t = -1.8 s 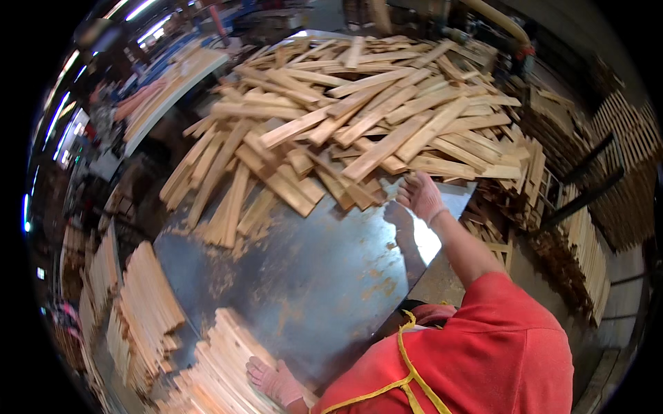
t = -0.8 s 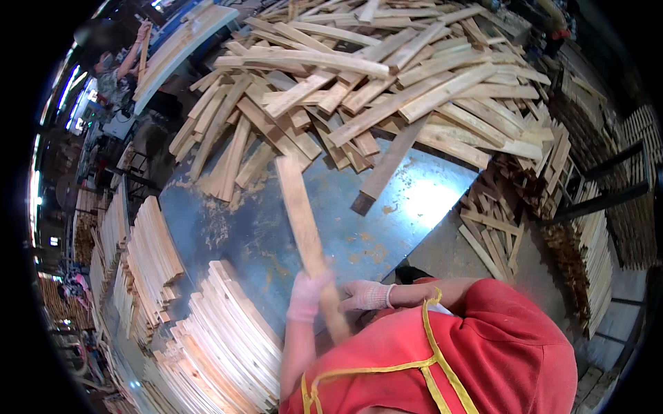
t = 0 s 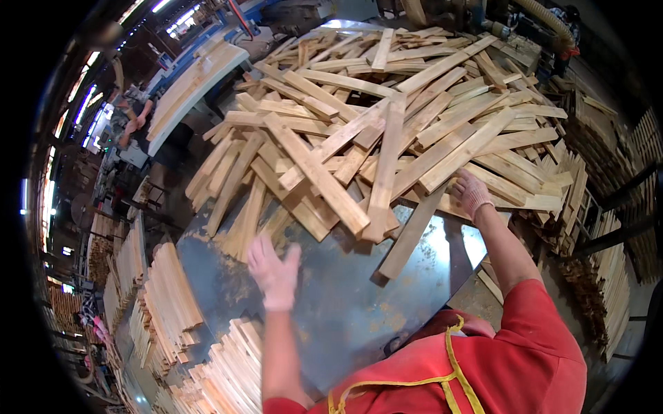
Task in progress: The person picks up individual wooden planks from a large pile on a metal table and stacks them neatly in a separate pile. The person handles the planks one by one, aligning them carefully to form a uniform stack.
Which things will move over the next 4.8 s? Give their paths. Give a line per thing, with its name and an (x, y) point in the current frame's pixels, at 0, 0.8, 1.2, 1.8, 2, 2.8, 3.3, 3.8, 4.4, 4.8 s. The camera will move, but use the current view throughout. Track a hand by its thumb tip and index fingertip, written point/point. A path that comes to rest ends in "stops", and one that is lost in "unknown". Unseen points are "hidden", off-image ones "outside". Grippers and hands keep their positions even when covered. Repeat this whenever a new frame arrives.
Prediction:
dark wooden plank: (412, 230) (412, 230) (412, 230) (401, 284) (407, 270) (407, 270) (403, 280) (344, 342) hidden hidden
pale wooden plank: (316, 171) (337, 263) (300, 355) (277, 360) (279, 361) (279, 361) hidden hidden hidden hidden
pale wooden plank: (386, 166) (427, 178) (319, 303) (329, 322) (329, 322) (287, 339) (294, 362) hidden hidden hidden
long tan wooden plank: (430, 160) (430, 160) (430, 160) (430, 160) (430, 160) (301, 308) (302, 299) (318, 340) hidden hidden
tan wooden plank: hidden hidden hidden (333, 290) (333, 290) (295, 333) (299, 359) hidden hidden hidden
pale wooden plank: (334, 143) (334, 143) (334, 143) (334, 143) (334, 143) (334, 143) (334, 143) (334, 143) (311, 176) (332, 267)
left hand: (292, 253)/(262, 238) (342, 301)/(317, 272) (330, 353)/(296, 340) (311, 377)/(284, 372) (341, 336)/(317, 329) (317, 352)/(289, 344) (334, 336)/(306, 330) (347, 381)/(328, 377) (335, 360)/(300, 353) (357, 321)/(321, 314)
right hand: (459, 175)/(454, 172) (386, 224)/(391, 222) (350, 340)/(354, 324) (384, 258)/(389, 242) (357, 277)/(358, 266) (341, 388)/(337, 376) (408, 247)/(407, 248) (337, 344)/(340, 337) (305, 223)/(306, 224) (393, 229)/(391, 210)

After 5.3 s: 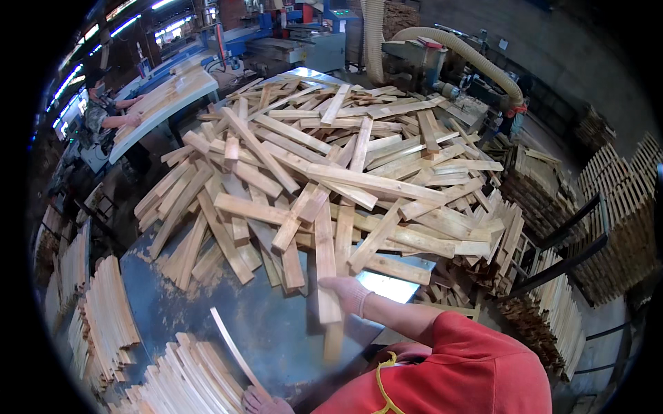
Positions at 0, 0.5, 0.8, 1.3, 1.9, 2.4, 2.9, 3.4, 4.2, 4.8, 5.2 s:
pinkish wooden plank: (325, 259) (265, 357) (228, 373) hidden hidden hidden hidden hidden hidden hidden hidden
long tan wooden plank: (342, 264) (342, 264) (342, 264) (322, 283) (252, 361) hidden hidden hidden hidden hidden hidden
yellowish wooden plank: (377, 236) (377, 236) (377, 236) (364, 224) (351, 232) stops
pale wooden plank: (295, 215) (295, 215) (295, 215) (295, 215) (295, 215) (295, 215) (293, 213) (276, 289) hidden hidden hidden
long pale wooden plank: (378, 184) (378, 184) (378, 184) (378, 184) (378, 184) (378, 184) (305, 172) (332, 217) (244, 365) stops
pale wooden plank: (259, 211) (259, 211) (259, 211) (259, 211) (259, 211) (259, 211) (259, 211) (259, 211) (259, 211) (259, 211) (282, 275)
left hand: (270, 396)/(247, 390) (276, 376)/(267, 367) (256, 393)/(232, 387) (328, 332)/(305, 306) (297, 404)/(270, 393) (281, 369)/(253, 354) (288, 251)/(273, 233) (257, 376)/(245, 362) (302, 401)/(266, 398) (337, 345)/(308, 329) (334, 329)/(312, 320)
right hand: (316, 289)/(313, 287) (310, 402)/(301, 392) (369, 279)/(369, 268) (370, 217)/(371, 216) (261, 390)/(260, 381) (323, 219)/(326, 197) (326, 193)/(328, 172) (324, 230)/(324, 220) (273, 387)/(265, 372) (326, 209)/(333, 181) (342, 340)/(339, 311)

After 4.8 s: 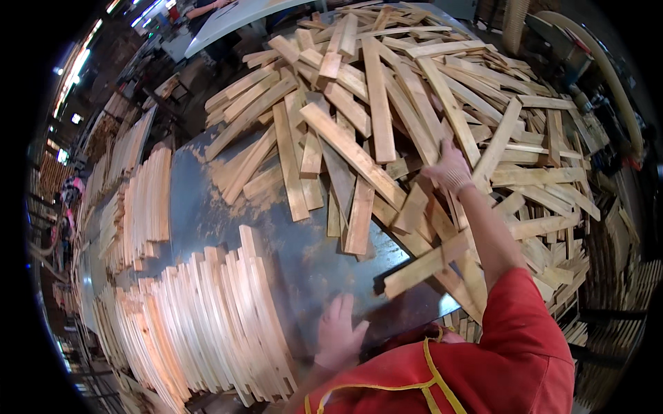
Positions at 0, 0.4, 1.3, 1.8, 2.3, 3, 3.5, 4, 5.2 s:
pale wooden plank: (352, 153) (346, 228) hidden hidden hidden hidden hidden hidden hidden
pair of wooden planks: hidden (396, 247) (315, 310) (305, 310) hidden hidden hidden hidden hidden
bundle of aligned planks: hidden hidden (266, 333) (274, 324) (281, 321) (273, 311) (269, 317) (262, 315) (246, 298)
left hand: (365, 326)/(347, 296) (372, 309)/(355, 286) (255, 386)/(240, 395) (271, 387)/(269, 387) (292, 386)/(298, 382) (262, 357)/(249, 337) (185, 380)/(173, 376) (272, 389)/(275, 388) (207, 333)/(183, 314)
right hand: (424, 174)/(443, 145) (373, 323)/(387, 289) (320, 329)/(323, 313) (287, 308)/(296, 279) (302, 301)/(303, 284) (309, 297)/(312, 276) (296, 321)/(297, 299) (294, 310)/(303, 290) (279, 283)/(272, 253)

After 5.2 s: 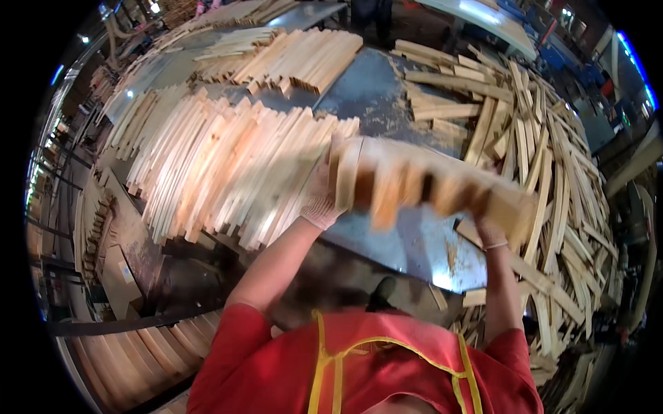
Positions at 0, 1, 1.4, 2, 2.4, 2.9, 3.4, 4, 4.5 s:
bundle of aligned planks: (425, 181) (360, 224) (359, 223) (362, 233) (359, 232) (358, 224) (361, 227) (358, 223) (358, 210)
left hand: (356, 180)/(342, 146) (357, 270)/(351, 246) (374, 241)/(363, 226) (207, 202)/(202, 192) (284, 263)/(296, 268) (316, 226)/(307, 205) (204, 222)/(190, 202) (283, 275)/(283, 272) (315, 250)/(302, 222)
right hand: (468, 190)/(479, 169) (404, 192)/(407, 171) (419, 158)/(421, 149) (386, 247)/(401, 230) (389, 246)/(402, 234) (390, 245)/(403, 232) (380, 249)/(394, 238) (397, 246)/(406, 233) (404, 233)/(408, 238)

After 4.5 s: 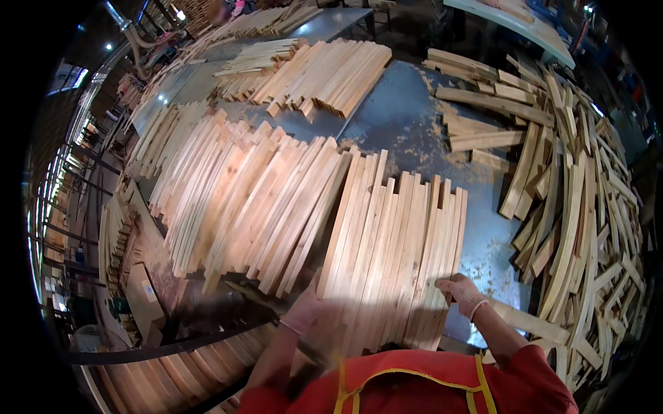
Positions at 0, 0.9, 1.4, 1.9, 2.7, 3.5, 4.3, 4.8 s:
bundle of aligned planks: (392, 254) (339, 81) (330, 74) stops
small bunch of pale planks: hidden hidden (574, 194) (581, 203) (404, 222) (366, 224) hidden hidden
tan wooden plank: hidden hidden (503, 316) (503, 316) (503, 316) (502, 323) (240, 221) hidden
long wooden plank: hidden hidden hidden hidden (594, 278) (586, 285) (403, 256) (350, 232)
left hand: (340, 301)/(330, 266) (285, 94)/(284, 95) (386, 184)/(394, 158) (441, 268)/(456, 241) (371, 262)/(365, 246) (468, 331)/(481, 308) (263, 238)/(250, 218) (286, 246)/(277, 222)
right hand: (438, 283)/(442, 287) (364, 91)/(364, 91) (548, 230)/(569, 229) (557, 253)/(570, 247) (374, 268)/(386, 260) (558, 302)/(573, 295) (402, 271)/(406, 262) (506, 329)/(524, 335)

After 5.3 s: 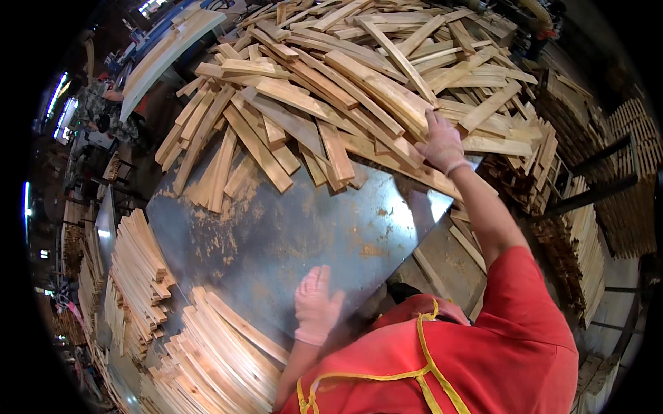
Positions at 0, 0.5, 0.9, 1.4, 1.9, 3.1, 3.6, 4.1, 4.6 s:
small bunch of long planks: (383, 91) (367, 112) (295, 278) (259, 332) (261, 338) hidden hidden hidden hidden
small bunch of wooden planks: hidden hidden hidden hidden (339, 103) (339, 137) (295, 299) (249, 325) (262, 333)
left hand: (338, 296)/(324, 269) (357, 294)/(339, 272) (319, 289)/(302, 288) (280, 386)/(265, 381) (259, 397)/(236, 398) (350, 286)/(321, 269) (318, 309)/(293, 307) (293, 354)/(266, 358) (324, 325)/(291, 319)
right hand: (417, 148)/(427, 116) (409, 189)/(404, 160) (325, 314)/(323, 289) (269, 339)/(272, 334) (318, 217)/(320, 203) (352, 169)/(352, 134) (319, 304)/(317, 276) (279, 347)/(271, 328) (359, 99)/(362, 78)

